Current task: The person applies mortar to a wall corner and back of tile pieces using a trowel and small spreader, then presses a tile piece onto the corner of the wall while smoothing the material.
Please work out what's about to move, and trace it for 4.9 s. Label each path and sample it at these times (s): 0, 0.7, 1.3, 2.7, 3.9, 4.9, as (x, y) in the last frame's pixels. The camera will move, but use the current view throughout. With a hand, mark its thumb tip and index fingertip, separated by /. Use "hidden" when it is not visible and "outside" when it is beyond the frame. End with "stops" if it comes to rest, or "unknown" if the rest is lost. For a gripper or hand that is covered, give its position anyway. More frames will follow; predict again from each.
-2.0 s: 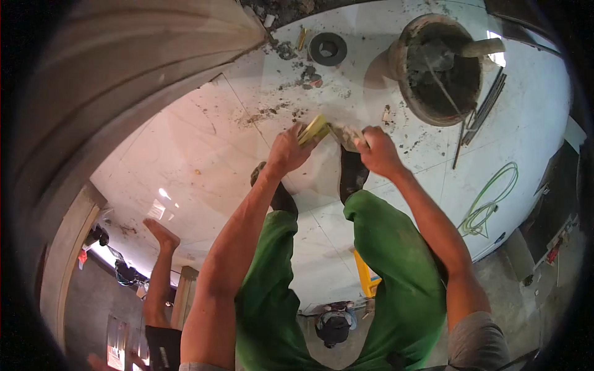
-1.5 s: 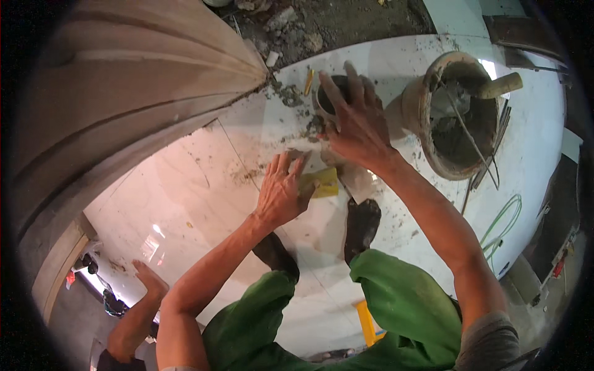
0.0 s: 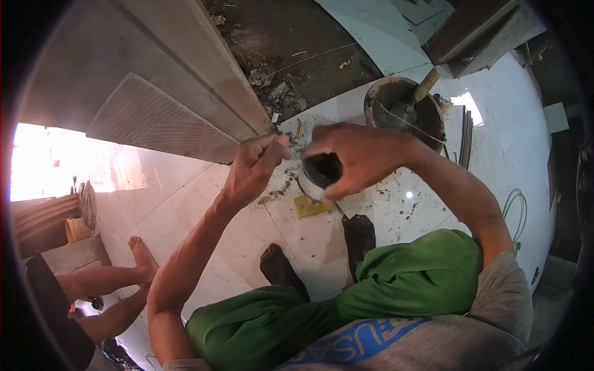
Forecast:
spool of white string: (320, 174) (311, 112) (339, 199) hidden hidden hidden
left hand: (284, 140)/(283, 160) (295, 138)/(288, 160) (324, 186)/(315, 194) (239, 292)/(235, 266) (228, 224)/(227, 213) (246, 214)/(243, 209)
right hand: (331, 194)/(319, 159) (310, 121)/(322, 104) (342, 218)/(339, 186) (423, 249)/(410, 228) (284, 163)/(277, 146) (272, 118)/(270, 112)

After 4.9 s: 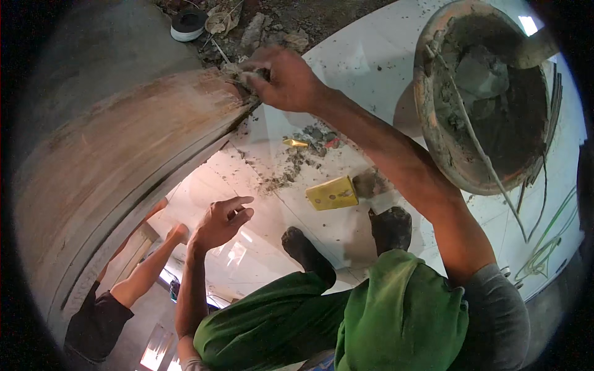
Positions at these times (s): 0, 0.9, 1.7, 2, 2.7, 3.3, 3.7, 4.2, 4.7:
mortar bucket: (483, 97) (483, 97) (483, 97) (483, 97) (483, 97) (390, 15) (471, 82) (495, 107) (506, 112)
left hand: (251, 212)/(249, 199) (275, 215)/(273, 202) (304, 197)/(306, 161) (304, 199)/(308, 166) (327, 164)/(331, 134) (321, 81)/(320, 67) (375, 21)/(373, 31) (392, 42)/(388, 43) (435, 50)/(435, 40)
right hand: (251, 80)/(249, 68) (295, 163)/(278, 147) (362, 226)/(359, 191) (367, 203)/(362, 178) (443, 259)/(460, 262) (443, 256)/(463, 258) (445, 263)/(463, 266) (432, 251)/(448, 261) (436, 255)/(448, 264)

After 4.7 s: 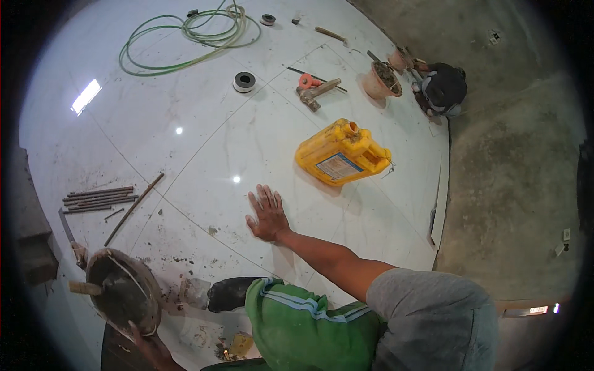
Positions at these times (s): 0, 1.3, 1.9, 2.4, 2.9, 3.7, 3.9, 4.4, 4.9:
yellow sponge float: (241, 344) hidden hidden (215, 326) (184, 303) (196, 281) stops
mortar bucket: (123, 292) (125, 270) stops
left hand: (138, 329)/(133, 321) (184, 311)/(183, 320) (204, 329)/(205, 343) (214, 317)/(220, 336) (191, 291)/(190, 304) (177, 318)/(183, 311) (176, 323)/(181, 320) outside outside
right hand: (251, 218)/(254, 193) (253, 213)/(255, 188) (253, 208)/(251, 187) (254, 196)/(253, 177) unknown

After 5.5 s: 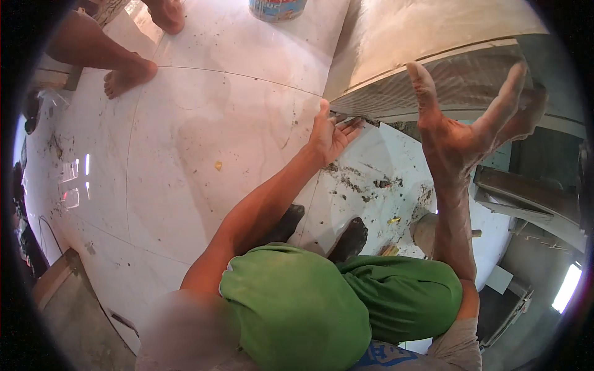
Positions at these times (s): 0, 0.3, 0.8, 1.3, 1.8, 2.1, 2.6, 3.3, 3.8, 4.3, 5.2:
long white tile piece: (422, 88) (418, 86) (423, 94) (454, 160) (431, 225) (414, 243) (376, 237) (403, 230) (392, 231) (382, 238) (387, 205)
left hand: (323, 97)/(353, 111) (325, 98)/(353, 104) (344, 102)/(364, 105) (371, 135)/(390, 153) (349, 159)/(359, 175) (342, 161)/(348, 175) (361, 186)/(363, 177) (392, 215)/(378, 215) (408, 169)/(396, 175) (393, 195)/(388, 183) (350, 224)/(339, 222)
right hand: (417, 76)/(511, 57) (423, 66)/(512, 59) (447, 68)/(527, 70) (524, 195)/(565, 199) (493, 288)/(494, 274) (448, 305)/(456, 291) (349, 265)/(364, 235) (366, 243)/(391, 239) (363, 258)/(390, 253) (349, 267)/(382, 259) (357, 232)/(387, 228)

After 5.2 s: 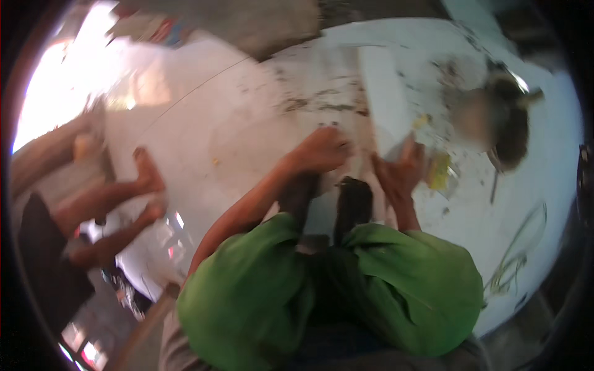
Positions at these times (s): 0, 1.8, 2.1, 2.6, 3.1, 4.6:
yellow sponge float: (439, 172) (315, 107) (272, 101) (288, 103) (267, 117) (261, 60)
long white tile piece: (385, 107) (377, 155) stops
left hand: (345, 151)/(336, 154) (297, 114)/(310, 115) (250, 112)/(259, 107) (245, 104)/(253, 105) (232, 109)/(243, 108) (234, 57)/(243, 62)
right hand: (372, 156)/(409, 133) (305, 122)/(306, 111) (330, 90)/(332, 90) (271, 103)/(284, 86) (237, 115)/(243, 114) (409, 123)/(417, 116)

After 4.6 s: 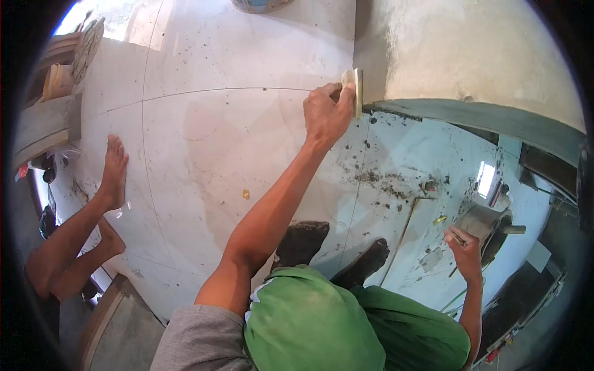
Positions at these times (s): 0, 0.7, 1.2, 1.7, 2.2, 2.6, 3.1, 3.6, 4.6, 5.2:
yellow sponge float: (354, 93) (353, 24) (353, 10) (358, 36) (350, 42) (348, 55) (341, 45) (343, 67) (335, 94) (296, 166)
left hand: (350, 85)/(343, 89) (359, 23)/(351, 36) (353, 8)/(346, 20) (353, 35)/(346, 40) (350, 41)/(342, 45) (350, 51)/(345, 55) (345, 47)/(340, 51) (343, 64)/(342, 74) (339, 71)/(340, 78) (289, 157)/(295, 159)
right hand: (449, 237)/(450, 226) (454, 229)/(455, 219) (451, 226)/(450, 216) (449, 225)/(450, 214) (460, 226)/(459, 214) (462, 226)/(461, 215) (466, 230)/(464, 216) (463, 234)/(462, 221) (460, 239)/(456, 226) (423, 233)/(432, 223)

